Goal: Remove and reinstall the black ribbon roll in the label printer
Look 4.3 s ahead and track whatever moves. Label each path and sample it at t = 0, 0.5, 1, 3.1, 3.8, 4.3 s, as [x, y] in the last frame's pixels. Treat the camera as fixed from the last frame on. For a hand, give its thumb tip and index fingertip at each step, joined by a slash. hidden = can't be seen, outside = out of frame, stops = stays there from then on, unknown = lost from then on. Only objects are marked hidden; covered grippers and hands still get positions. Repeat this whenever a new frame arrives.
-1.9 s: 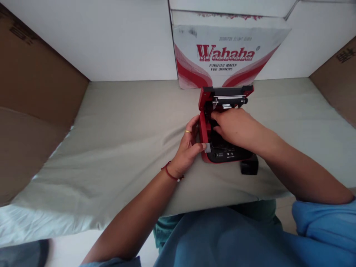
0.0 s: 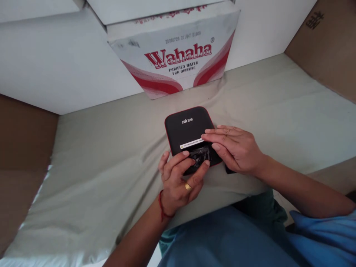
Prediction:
black ribbon roll with white core: hidden hidden hidden [246, 145] [251, 152] [251, 152]
black ribbon roll with white core: [230, 168] [230, 168] [230, 168] [230, 168] [227, 143] [230, 147]
left hand: [195, 173]/[209, 165] [164, 160]/[181, 147] [179, 162]/[158, 129] [177, 159]/[170, 130] stops
right hand: [213, 146]/[199, 141] [215, 159]/[200, 154] [222, 165]/[212, 165] [237, 128]/[237, 125] [230, 136]/[225, 133] [243, 132]/[240, 120]

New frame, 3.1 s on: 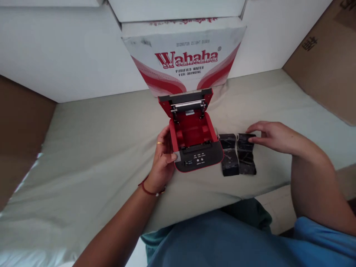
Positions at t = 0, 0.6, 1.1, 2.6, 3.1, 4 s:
black ribbon roll with white core: [229, 147] [226, 145] [231, 145] [192, 137] [192, 137] hidden
left hand: [177, 155]/[173, 126] [177, 153]/[173, 127] [177, 154]/[173, 126] [176, 152]/[172, 127] [190, 175]/[201, 170] [189, 170]/[203, 166]
right hand: [237, 130]/[237, 128] [229, 139]/[224, 135] [243, 134]/[241, 123] [200, 179]/[189, 155] [202, 181]/[191, 154] [215, 137]/[202, 138]

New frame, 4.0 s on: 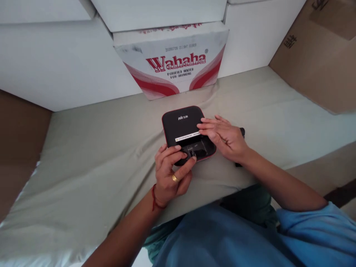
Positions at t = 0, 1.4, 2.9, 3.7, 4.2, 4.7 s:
black ribbon roll with white core: [241, 134] [241, 134] [241, 134] [238, 139] [217, 137] [186, 135]
black ribbon roll with white core: hidden hidden [216, 117] [222, 143] stops
left hand: [186, 166]/[198, 160] [172, 154]/[156, 121] [174, 153]/[167, 124] stops
right hand: [206, 131]/[195, 134] [207, 165]/[198, 160] [217, 123]/[216, 113] [237, 133]/[233, 130] unknown

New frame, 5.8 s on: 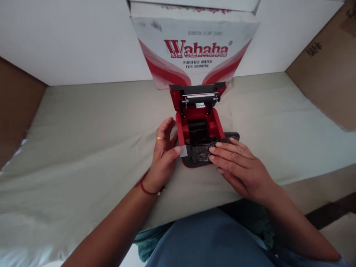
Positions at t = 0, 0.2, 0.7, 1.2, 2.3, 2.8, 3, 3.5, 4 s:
left hand: [183, 149]/[172, 119] [186, 163]/[186, 141] [198, 165]/[215, 159] [197, 165]/[214, 160] [183, 152]/[179, 127] [184, 152]/[165, 112] [185, 153]/[164, 114] [185, 153]/[177, 117] [184, 153]/[178, 117]
right hand: [220, 167]/[207, 160] [221, 165]/[209, 160] [243, 105]/[228, 92] [236, 113]/[213, 118] [220, 169]/[205, 156] [223, 171]/[210, 164] [221, 171]/[210, 163] [205, 125]/[203, 131] [211, 135]/[204, 130]

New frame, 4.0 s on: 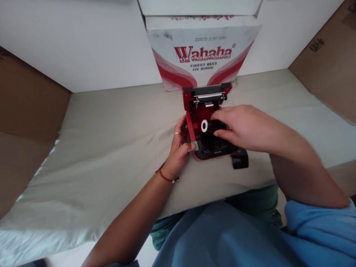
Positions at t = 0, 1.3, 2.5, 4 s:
black ribbon roll with white core: [212, 129] [257, 136] stops
black ribbon roll with white core: [240, 157] [232, 130] [207, 127] [207, 127]
left hand: [195, 147]/[187, 115] [195, 146]/[188, 115] [194, 144]/[186, 118] [204, 158]/[213, 142]
right hand: [218, 131]/[211, 126] [239, 132]/[227, 124] [220, 165]/[210, 146] [233, 131]/[220, 131]

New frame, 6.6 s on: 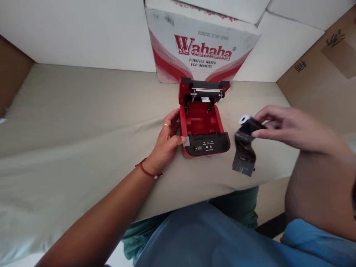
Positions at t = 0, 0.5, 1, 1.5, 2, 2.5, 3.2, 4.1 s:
black ribbon roll with white core: [256, 134] [256, 134] [245, 147] [216, 123] [198, 123] [200, 124] [200, 124] hidden
black ribbon roll with white core: [249, 128] [226, 160] stops
left hand: [186, 140]/[182, 109] [186, 140]/[181, 110] [186, 139]/[181, 110] [187, 138]/[182, 110] [188, 139]/[183, 111] [188, 140]/[182, 111] [197, 160]/[214, 151] [194, 155]/[212, 155]
right hand: [246, 135]/[252, 128] [248, 132]/[246, 130] [249, 144]/[243, 140] [220, 124]/[210, 116] [204, 118]/[198, 115] [209, 135]/[202, 131] [222, 159]/[211, 151] [227, 120]/[207, 123]

